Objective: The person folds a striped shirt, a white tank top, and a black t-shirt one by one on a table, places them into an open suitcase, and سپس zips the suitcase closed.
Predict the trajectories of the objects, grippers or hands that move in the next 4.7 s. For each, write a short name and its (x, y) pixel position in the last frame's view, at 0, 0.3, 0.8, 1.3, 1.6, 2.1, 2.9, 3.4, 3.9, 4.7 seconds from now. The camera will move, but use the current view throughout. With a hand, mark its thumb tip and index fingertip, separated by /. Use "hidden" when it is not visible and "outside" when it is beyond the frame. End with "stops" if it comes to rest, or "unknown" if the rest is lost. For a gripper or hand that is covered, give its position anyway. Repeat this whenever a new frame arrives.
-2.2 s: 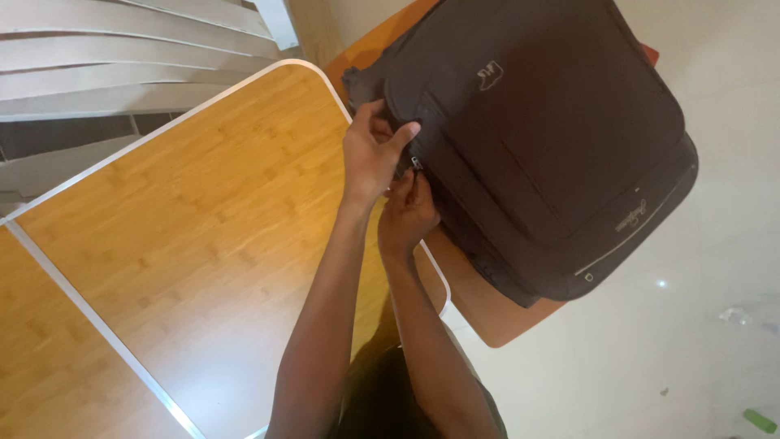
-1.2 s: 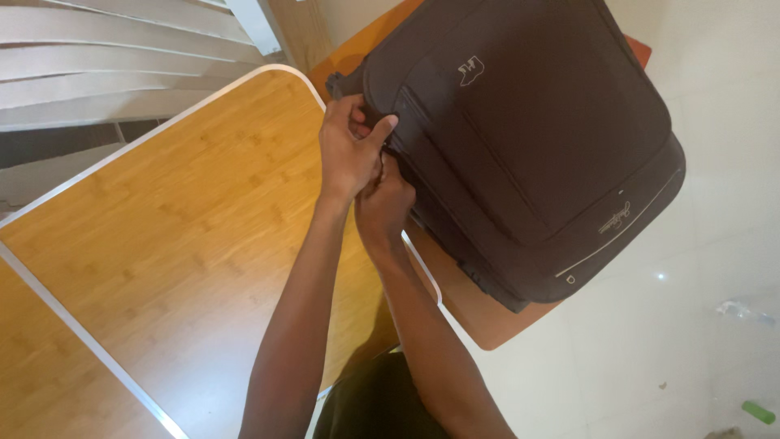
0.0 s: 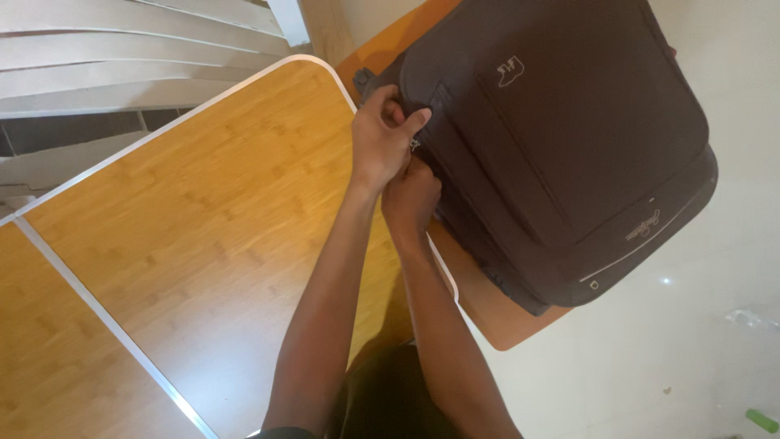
dark brown suitcase: (551, 140) (560, 140) (568, 151) (566, 153) (561, 156) (557, 153) (551, 160) (541, 162) (546, 162) (539, 171)
left hand: (425, 110)/(400, 87) (411, 129)/(400, 102) (422, 151)/(419, 153) (422, 162)/(412, 143) (404, 157)/(410, 153) (389, 159)/(396, 154) (394, 155)/(405, 146) (397, 145)/(401, 151) (396, 148)/(402, 154) (387, 172)/(394, 174)
right hand: (396, 148)/(393, 164) (406, 140)/(396, 157) (426, 206)/(429, 213) (648, 267)/(641, 255) (641, 270)/(644, 255) (645, 272)/(641, 248) (633, 275)/(627, 249) (622, 278)/(618, 259) (624, 281)/(618, 263) (620, 278)/(624, 274)

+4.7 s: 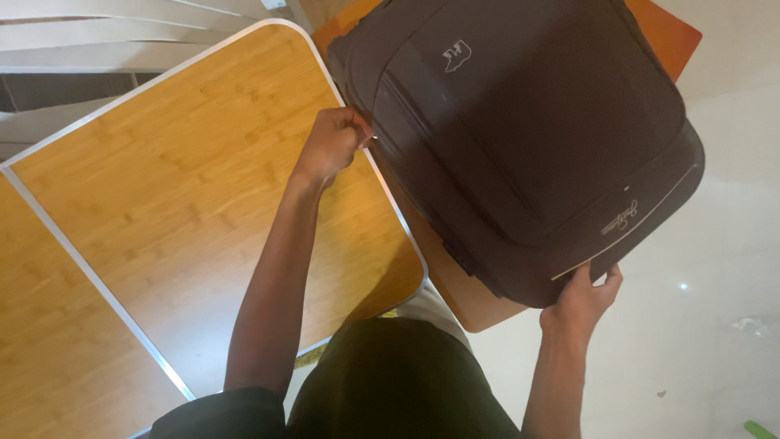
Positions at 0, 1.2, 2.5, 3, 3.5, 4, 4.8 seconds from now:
dark brown suitcase: (518, 137) (529, 136) (505, 154) (532, 155) (538, 149) (542, 143) (552, 159)
left hand: (363, 134)/(369, 137) (415, 199)/(411, 202) (492, 297)/(495, 297) (527, 304)/(574, 297) (507, 306)/(552, 293) (521, 291)/(555, 292) (524, 289)/(547, 278)
right hand: (596, 253)/(604, 251) (599, 258)/(602, 253) (516, 309)/(518, 304) (514, 309)/(521, 303) (522, 311)/(525, 310) (513, 302)/(513, 301) (517, 294)/(522, 296)

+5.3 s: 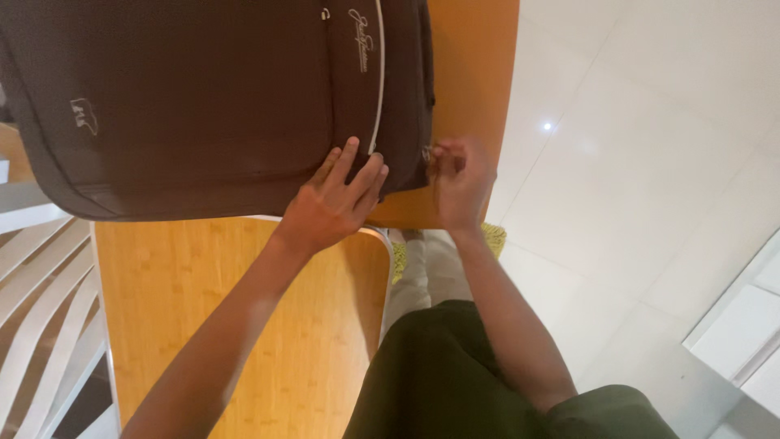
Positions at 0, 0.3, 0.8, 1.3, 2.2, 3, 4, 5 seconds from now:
dark brown suitcase: (219, 91) (213, 107) (218, 102) (234, 89) (217, 70) (213, 93) (203, 83) (183, 53)
left hand: (372, 194)/(380, 169) (368, 221)/(372, 198) (366, 241)/(363, 220) (369, 237)/(363, 216) (368, 238)/(368, 217) (367, 230)/(393, 188) (370, 232)/(384, 187) (364, 215)/(369, 178)
right hand: (444, 149)/(442, 149) (435, 124)/(434, 125) (418, 173)/(420, 171) (418, 169)/(422, 159) (415, 160)/(397, 138) (412, 186)/(398, 159) (418, 158)/(416, 152) outside

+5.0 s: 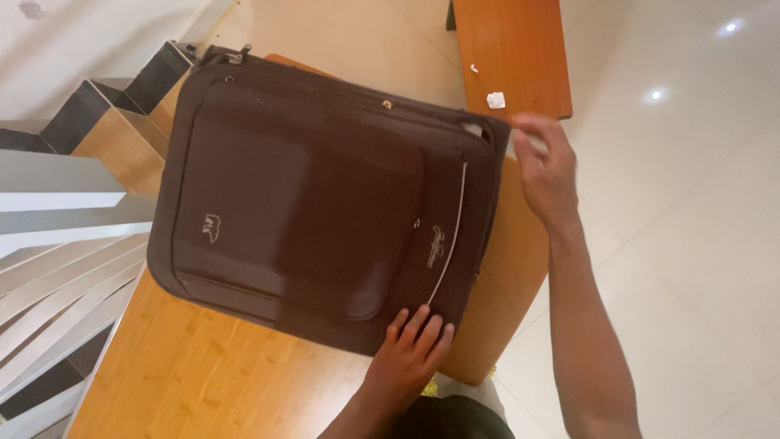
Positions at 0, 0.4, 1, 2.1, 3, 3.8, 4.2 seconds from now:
dark brown suitcase: (323, 205) (322, 206) (320, 219) (321, 231) (304, 182) (289, 174) (291, 172)
left hand: (437, 357)/(448, 327) (408, 387)/(415, 364) (360, 386)/(346, 361) (360, 316)/(345, 303) (271, 289)/(241, 292) (272, 273)/(232, 277) (271, 277)/(229, 281)
right hand: (520, 137)/(518, 125) (461, 155)/(458, 144) (403, 127)/(392, 125) (480, 216)/(486, 194) (255, 28)/(241, 29) (229, 20)/(225, 25) (208, 40)/(204, 51)

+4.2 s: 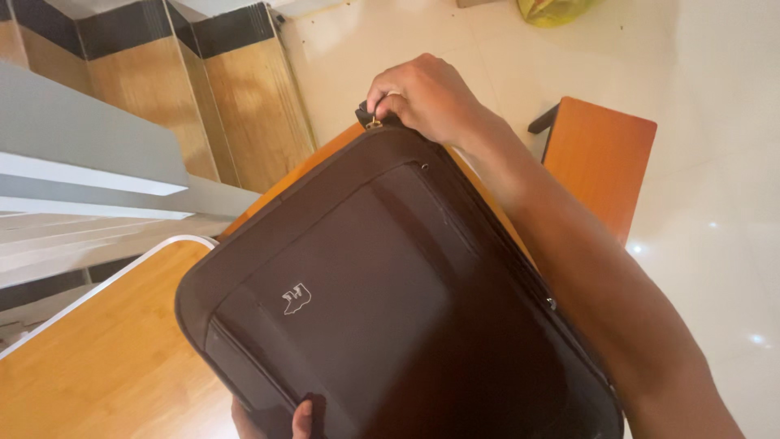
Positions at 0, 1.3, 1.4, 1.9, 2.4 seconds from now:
dark brown suitcase: (396, 299) (398, 309) (398, 317) (386, 347) outside
left hand: (299, 399)/(233, 369) (309, 375)/(245, 359) (305, 376)/(244, 359) (293, 401)/(238, 374) outside
right hand: (383, 101)/(371, 109) (597, 335)/(589, 304) (612, 342)/(601, 314) (602, 395)/(601, 354) outside

